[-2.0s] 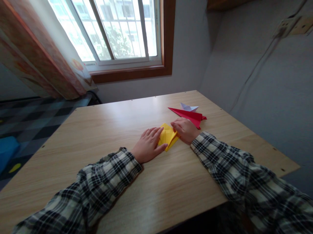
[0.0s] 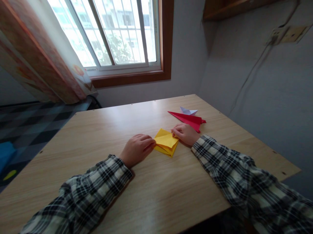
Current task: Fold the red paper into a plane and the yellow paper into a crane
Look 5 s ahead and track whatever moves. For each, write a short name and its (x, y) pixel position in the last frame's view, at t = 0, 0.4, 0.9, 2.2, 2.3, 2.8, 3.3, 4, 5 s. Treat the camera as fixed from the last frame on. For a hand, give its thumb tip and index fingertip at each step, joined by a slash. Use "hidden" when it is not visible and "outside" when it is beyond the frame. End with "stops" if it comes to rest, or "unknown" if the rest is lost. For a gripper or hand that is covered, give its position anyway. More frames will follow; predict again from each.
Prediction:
left hand: (156, 144)/(155, 146) (155, 143)/(155, 145) (153, 141)/(153, 143) (150, 139)/(153, 136) (150, 139)/(153, 136) (151, 139)/(152, 135) (150, 139)/(152, 138) (148, 135)/(153, 131) (153, 142)/(153, 138)
right hand: (171, 130)/(174, 137) (171, 126)/(171, 131) (169, 142)/(168, 131) (171, 131)/(173, 135) (171, 131)/(173, 134) (169, 133)/(172, 137) (167, 136)/(170, 139) (169, 132)/(169, 135) (168, 134)/(168, 137)

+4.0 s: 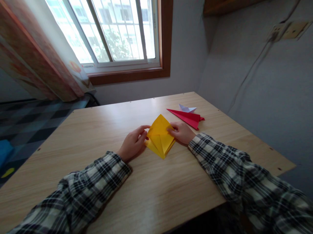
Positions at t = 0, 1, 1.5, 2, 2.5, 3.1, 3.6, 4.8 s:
yellow origami paper: (160, 136) (162, 139) (162, 139) (162, 139) (161, 139) (161, 143) (159, 144) (159, 145)
left hand: (147, 132)/(151, 129) (151, 139)/(151, 135) (152, 139)/(157, 139) (151, 140)/(158, 139) (151, 140)/(157, 139) (151, 138)/(157, 133) (150, 135)/(156, 129) (148, 131)/(150, 123)
right hand: (167, 130)/(168, 133) (167, 131)/(166, 134) (166, 131)/(167, 134) (166, 131)/(166, 134) (166, 131)/(166, 134) (165, 134)/(164, 137) stops

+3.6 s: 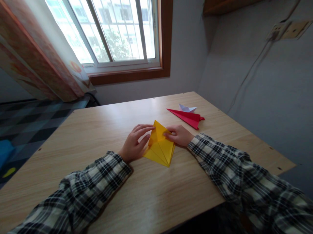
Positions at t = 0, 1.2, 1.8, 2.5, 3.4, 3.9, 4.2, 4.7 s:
yellow origami paper: (160, 144) (159, 145) (159, 145) (161, 139) (162, 137) (164, 134) stops
left hand: (150, 135)/(157, 129) (149, 131)/(151, 123) (151, 127)/(151, 132) (153, 128)/(152, 133) stops
right hand: (164, 135)/(163, 137) (164, 135)/(163, 138) (163, 135)/(165, 138) (166, 130)/(166, 134) (167, 127)/(166, 130) (168, 125)/(167, 127) stops

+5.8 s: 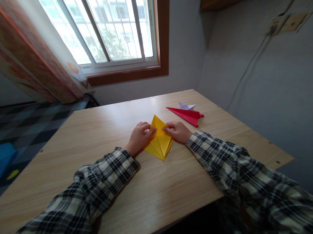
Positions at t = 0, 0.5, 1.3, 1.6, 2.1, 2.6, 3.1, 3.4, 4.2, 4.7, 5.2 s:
right hand: (162, 128)/(164, 133) (165, 127)/(163, 130) (163, 131)/(162, 135) (164, 131)/(163, 135) (167, 133)/(163, 133) (164, 128)/(164, 133) (164, 128)/(163, 132) (164, 129)/(161, 132) (160, 127)/(161, 131) stops

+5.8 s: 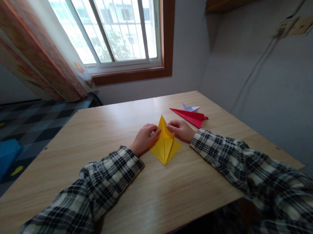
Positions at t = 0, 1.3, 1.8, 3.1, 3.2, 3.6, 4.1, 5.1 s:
yellow origami paper: (165, 142) (167, 146) (167, 147) (166, 141) (165, 140) (165, 140) (166, 138) (163, 133)
left hand: (160, 130)/(156, 137) (162, 132)/(159, 139) (163, 133)/(160, 140) (159, 129)/(157, 136) (157, 128)/(156, 134) (157, 127)/(156, 133) (159, 129)/(154, 136) (154, 125)/(155, 126)

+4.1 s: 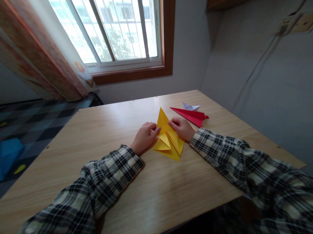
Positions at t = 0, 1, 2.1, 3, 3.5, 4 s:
left hand: (159, 128)/(155, 135) (154, 124)/(155, 124) (155, 131)/(158, 130) (164, 133)/(165, 130) (166, 138)/(165, 130) (164, 135)/(162, 128)
right hand: (167, 122)/(171, 128) (166, 125)/(169, 125) (168, 129)/(168, 127) (168, 129)/(167, 129) (169, 129)/(167, 129) (166, 126)/(165, 130)

